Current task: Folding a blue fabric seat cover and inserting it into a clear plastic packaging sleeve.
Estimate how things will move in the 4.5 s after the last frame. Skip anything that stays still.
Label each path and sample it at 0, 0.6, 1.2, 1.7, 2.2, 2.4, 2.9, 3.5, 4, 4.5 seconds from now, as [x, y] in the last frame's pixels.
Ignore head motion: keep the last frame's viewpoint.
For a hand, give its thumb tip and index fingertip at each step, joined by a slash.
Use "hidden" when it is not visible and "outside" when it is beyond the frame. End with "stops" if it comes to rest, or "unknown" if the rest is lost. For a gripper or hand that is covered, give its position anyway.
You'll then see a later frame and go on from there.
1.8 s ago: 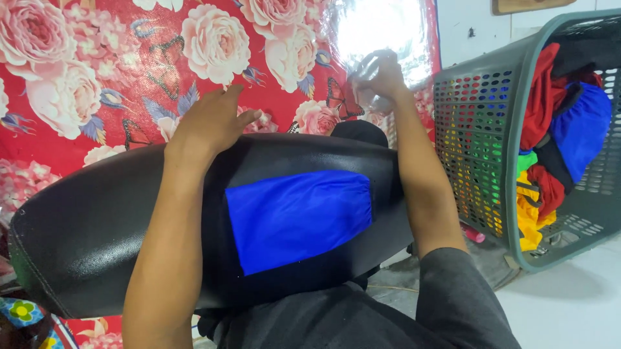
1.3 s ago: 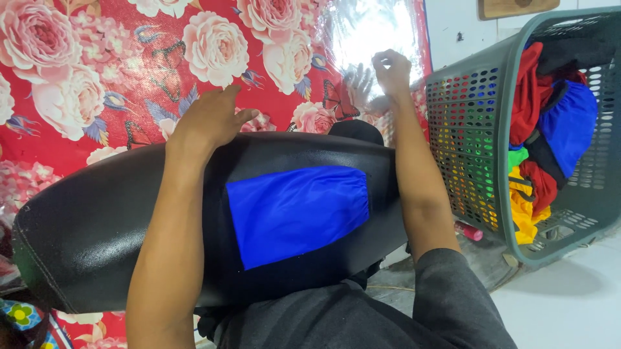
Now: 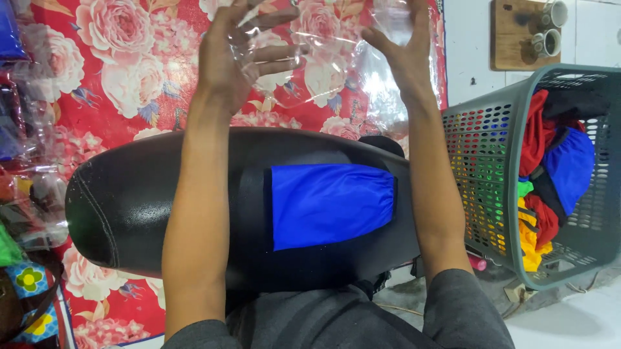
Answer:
clear plastic packaging sleeve: [325, 63] [318, 129] [286, 251] outside outside outside [240, 347] [266, 333] [251, 337] [250, 329]
left hand: [246, 5]/[266, 7] [249, 60]/[271, 47] [209, 204]/[207, 168] [99, 330]/[90, 321] outside/[69, 329] [99, 345]/[87, 325] [157, 326]/[142, 302] [157, 323]/[144, 302] [166, 322]/[156, 295] [165, 316]/[149, 288]
right hand: [366, 33]/outside [413, 123]/[414, 122] [373, 249]/[377, 218] [294, 293]/[290, 289] [293, 277]/[263, 289] [270, 312]/[261, 288] [309, 276]/[313, 266] [326, 276]/[327, 265] [328, 292]/[340, 292] [329, 293]/[335, 290]

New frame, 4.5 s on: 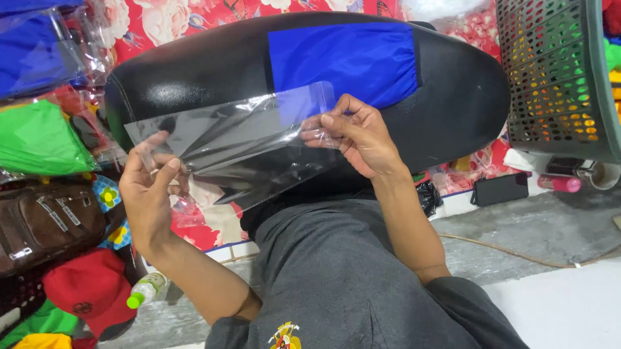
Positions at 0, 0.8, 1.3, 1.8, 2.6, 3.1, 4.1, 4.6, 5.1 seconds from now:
blue fabric seat cover: [343, 68] [343, 68] [343, 68] [343, 68] [343, 68] [343, 68] [343, 68] [366, 84] [328, 123]
clear plastic packaging sleeve: [238, 147] [193, 177] [198, 186] [163, 195] [173, 217] [187, 157] [189, 106] stops
left hand: [177, 163]/[160, 133] [125, 197]/[109, 174] [129, 201]/[111, 176] [97, 215]/[68, 196] [120, 260]/[121, 223] [104, 133]/[109, 109] [122, 57]/[119, 35] [64, 46]/[55, 38] [251, 126]/[269, 111]
right hand: [322, 118]/[330, 119] [283, 149]/[296, 149] [273, 158]/[292, 144] [283, 146]/[294, 139] [246, 221]/[226, 145] [269, 165]/[267, 149] [391, 56]/[394, 42] [423, 100]/[418, 73] [391, 150]/[384, 125]

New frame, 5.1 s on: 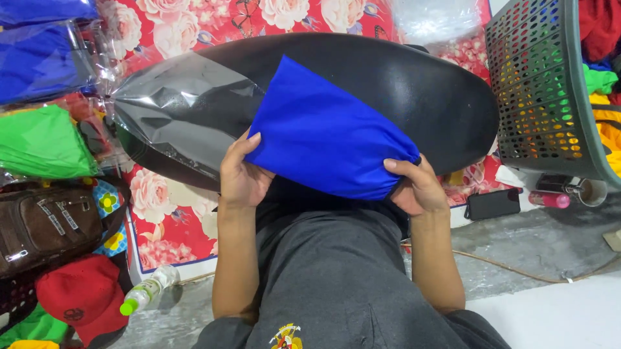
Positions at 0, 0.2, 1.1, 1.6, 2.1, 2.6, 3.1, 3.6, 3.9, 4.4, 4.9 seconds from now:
blue fabric seat cover: [328, 136] [319, 147] [326, 192] [385, 129] [370, 145] [319, 160] [329, 135] [330, 141] [326, 146] [326, 145] [326, 151]
clear plastic packaging sleeve: [192, 114] [192, 114] [192, 114] [196, 114] [194, 117] [195, 116] [198, 110] [201, 106] [200, 105] [201, 105] [215, 104]
left hand: [256, 136]/[273, 122] [250, 155]/[264, 131] [268, 182]/[271, 161] [251, 165]/[235, 144] [223, 152]/[223, 149] [221, 143]/[226, 141] [229, 126]/[232, 123] [243, 126]/[245, 122] [243, 131]/[245, 126] [283, 116]/[265, 93] [299, 100]/[298, 100]
right hand: [386, 162]/[380, 139] [374, 174]/[365, 156] [387, 185]/[379, 167] [431, 163]/[436, 145] [419, 173]/[422, 152] [380, 175]/[378, 157] [383, 166]/[385, 150] [383, 166]/[385, 147] [376, 171]/[377, 150] [375, 170]/[374, 147] [371, 169]/[369, 148]

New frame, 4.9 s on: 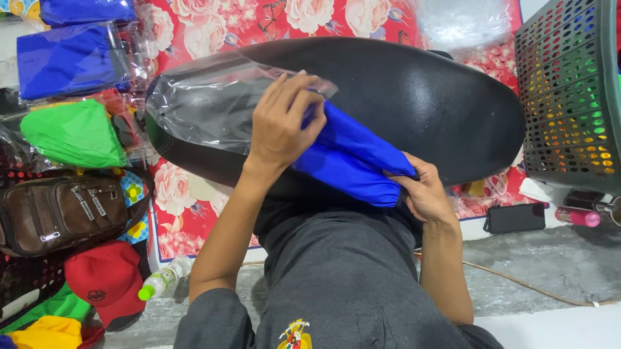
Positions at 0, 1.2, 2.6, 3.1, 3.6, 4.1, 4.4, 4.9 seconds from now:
blue fabric seat cover: [343, 153] [328, 157] [331, 148] [352, 159] [349, 162] [338, 153] [325, 149] [331, 153]
clear plastic packaging sleeve: [238, 102] [228, 112] [240, 105] [227, 108] [226, 106] [223, 105] [228, 96] [233, 107]
left hand: [318, 101]/[318, 101] [334, 128]/[332, 127] [324, 133]/[302, 95] [268, 107]/[273, 77] [275, 110]/[289, 87] [270, 90]/[282, 62] [274, 81]/[284, 55] [309, 113]/[315, 87]
right hand: [387, 173]/[386, 152] [377, 176]/[377, 153] [374, 177]/[371, 157] [404, 183]/[401, 162] [413, 185]/[409, 170] [397, 185]/[384, 174] [390, 185]/[366, 167] [385, 174]/[372, 155]

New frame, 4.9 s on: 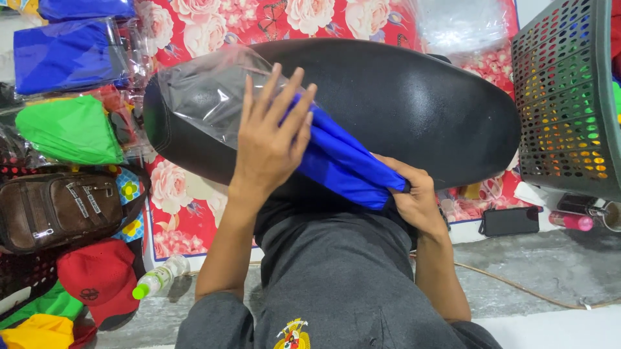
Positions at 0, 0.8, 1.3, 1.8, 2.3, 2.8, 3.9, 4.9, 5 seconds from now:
blue fabric seat cover: [330, 153] [330, 132] [340, 124] [340, 120] [369, 114] [337, 117] [327, 106] [323, 100] [325, 100]
clear plastic packaging sleeve: [235, 105] [286, 102] [322, 100] [322, 98] [345, 101] [336, 109] stops
left hand: [310, 113]/[317, 87] [356, 146]/[362, 118] [372, 172]/[358, 139] [322, 164]/[327, 147] [354, 190]/[364, 186] [353, 185]/[361, 183] [356, 186]/[356, 189] [360, 192]/[357, 198] [360, 193]/[357, 199]
right hand: [384, 175]/[371, 156] [376, 173]/[382, 150] [372, 164]/[372, 154] [372, 152]/[372, 144] [415, 168]/[425, 149] [378, 146]/[379, 140] [386, 141]/[378, 154] [388, 139]/[383, 152] [389, 139]/[384, 152]

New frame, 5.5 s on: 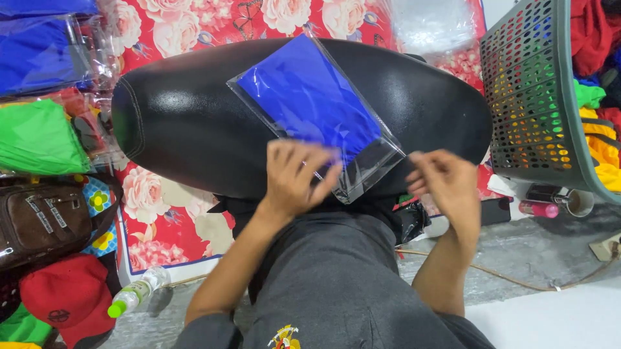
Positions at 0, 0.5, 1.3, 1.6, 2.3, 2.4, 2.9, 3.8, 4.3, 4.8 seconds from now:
left hand: [343, 166]/[336, 151] [361, 149]/[372, 108] [363, 145]/[364, 103] [357, 131]/[368, 82] [353, 114]/[355, 80] [346, 103]/[347, 65] [329, 105]/[338, 63] [248, 83]/[248, 76] [315, 170]/[307, 177] [333, 174]/[328, 172]
right hand: [414, 154]/[413, 164] [398, 136]/[401, 131] [359, 155]/[362, 142] [366, 159]/[373, 136] [363, 161]/[372, 137] [363, 161]/[372, 137] [362, 160]/[370, 137] [365, 159]/[372, 136] [394, 135]/[394, 121] [375, 138]/[384, 137]

